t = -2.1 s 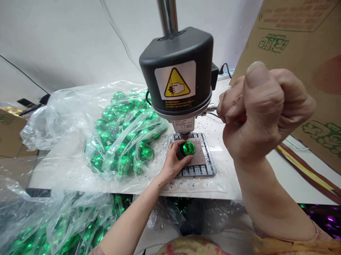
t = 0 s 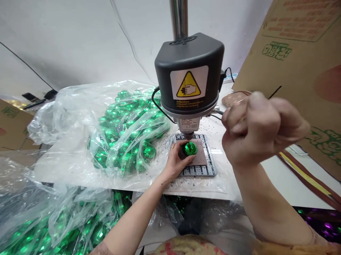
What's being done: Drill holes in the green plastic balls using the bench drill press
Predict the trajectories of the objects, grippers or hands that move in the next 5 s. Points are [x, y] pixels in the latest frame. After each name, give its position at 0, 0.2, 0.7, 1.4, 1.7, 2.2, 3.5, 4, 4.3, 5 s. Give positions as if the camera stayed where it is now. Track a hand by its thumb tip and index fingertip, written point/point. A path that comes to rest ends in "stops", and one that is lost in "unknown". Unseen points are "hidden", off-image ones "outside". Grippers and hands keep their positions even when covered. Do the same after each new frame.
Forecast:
green plastic ball: [191, 149] [190, 164] hidden hidden hidden hidden hidden hidden hidden hidden
green plastic ball: hidden hidden hidden [155, 129] [169, 140] [181, 144] [191, 149] stops
left hand: [193, 154]/[188, 142] [196, 171]/[189, 157] [184, 186]/[188, 177] [157, 135]/[162, 130] [165, 132]/[168, 130] [182, 146]/[178, 135] [195, 154]/[189, 142] stops
right hand: [248, 102]/[245, 135] [252, 66]/[246, 112] [255, 69]/[246, 114] [258, 73]/[244, 116] [260, 74]/[245, 118] [260, 75]/[246, 116] [252, 98]/[243, 131] [239, 122]/[247, 145] [236, 128]/[248, 149] [247, 95]/[243, 130]

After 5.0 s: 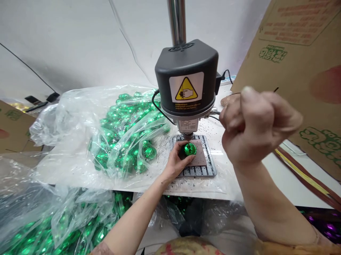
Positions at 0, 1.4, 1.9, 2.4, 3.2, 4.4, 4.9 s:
green plastic ball: [190, 150] [169, 160] [173, 166] [172, 164] [172, 162] hidden hidden
green plastic ball: hidden hidden hidden hidden hidden [153, 133] [181, 149]
left hand: [195, 155]/[188, 143] [176, 163]/[167, 158] [181, 168]/[171, 164] [181, 167]/[170, 163] [182, 164]/[170, 159] [156, 137]/[160, 134] [184, 154]/[181, 142]
right hand: [239, 99]/[238, 131] [247, 67]/[239, 107] [249, 67]/[241, 107] [249, 69]/[243, 107] [251, 69]/[239, 108] [246, 79]/[238, 115] [246, 78]/[237, 115]

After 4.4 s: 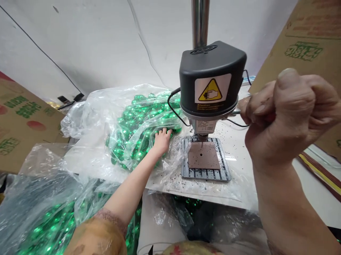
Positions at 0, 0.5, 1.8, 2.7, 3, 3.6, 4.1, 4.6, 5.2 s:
drill press feed lever: [238, 112] [242, 111] [242, 112] [238, 115] [237, 116] [237, 119] [239, 113] [236, 112] [235, 113]
green plastic ball: [165, 132] [194, 149] [202, 150] [203, 150] [203, 150] [203, 151] [204, 151] [194, 162] hidden
left hand: [168, 135]/[172, 133] [197, 154]/[194, 142] [206, 155]/[199, 144] [208, 156]/[201, 144] [208, 156]/[201, 144] [208, 156]/[201, 144] [208, 157]/[200, 144] [201, 170]/[196, 159] [192, 199]/[199, 198]
right hand: [280, 76]/[267, 114] [281, 75]/[265, 115] [279, 72]/[268, 115] [273, 110]/[267, 139] [266, 119]/[268, 146] [254, 130]/[267, 153] [270, 105]/[266, 137] [281, 69]/[273, 110] [282, 73]/[272, 111]

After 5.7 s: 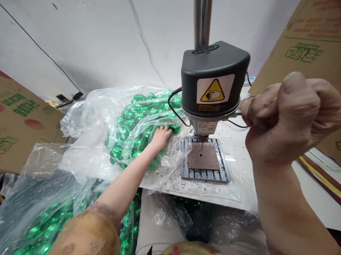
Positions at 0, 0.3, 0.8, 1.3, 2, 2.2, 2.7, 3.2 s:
drill press feed lever: [239, 113] [241, 113] [246, 114] [250, 114] [247, 114] [246, 116] [241, 117] [240, 119]
green plastic ball: [167, 130] [180, 138] [193, 147] [198, 148] [202, 151] stops
left hand: [167, 138]/[174, 134] [180, 137]/[181, 129] [196, 148]/[186, 142] [200, 148]/[192, 142] [205, 156]/[201, 144] stops
right hand: [287, 80]/[273, 118] [285, 80]/[270, 119] [291, 80]/[269, 122] [289, 83]/[271, 123] [286, 86]/[267, 125] [283, 102]/[269, 137] [273, 119]/[270, 148] [257, 132]/[272, 156]

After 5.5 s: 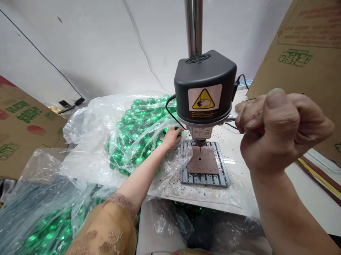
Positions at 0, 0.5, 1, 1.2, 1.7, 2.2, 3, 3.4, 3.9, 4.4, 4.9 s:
green plastic ball: [178, 132] [187, 153] [200, 154] [201, 153] [202, 154] [206, 155] [203, 155] [203, 156] [203, 155] [199, 157] [202, 198]
left hand: [181, 136]/[183, 131] [189, 154]/[186, 142] [195, 151]/[193, 145] [197, 152]/[194, 145] [198, 154]/[195, 147] [204, 160]/[199, 148] [204, 160]/[199, 148] [204, 160]/[199, 148] [204, 160]/[199, 149] [203, 161]/[195, 150] [209, 210]/[212, 203]
right hand: [268, 94]/[257, 129] [268, 94]/[260, 130] [271, 93]/[257, 131] [271, 95]/[259, 130] [272, 91]/[263, 130] [270, 85]/[263, 128] [258, 126]/[265, 155] [250, 135]/[265, 159] [245, 145]/[258, 164] [266, 90]/[261, 130] [270, 93]/[258, 131]

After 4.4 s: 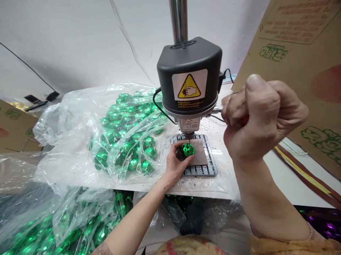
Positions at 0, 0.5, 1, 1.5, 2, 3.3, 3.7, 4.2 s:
green plastic ball: [188, 151] [194, 188] hidden hidden hidden hidden hidden hidden
green plastic ball: hidden hidden hidden [155, 125] [158, 128] [183, 145] [186, 146] [189, 147]
left hand: [193, 154]/[185, 144] [198, 200]/[201, 193] [188, 211]/[196, 211] [157, 131]/[161, 125] [162, 131]/[160, 121] [184, 148]/[181, 138] [186, 148]/[184, 138] [192, 152]/[186, 141]
right hand: [249, 77]/[245, 120] [254, 81]/[242, 120] [255, 88]/[244, 119] [252, 91]/[237, 123] [252, 95]/[239, 124] [254, 93]/[243, 127] [255, 93]/[243, 128] [252, 86]/[246, 126]

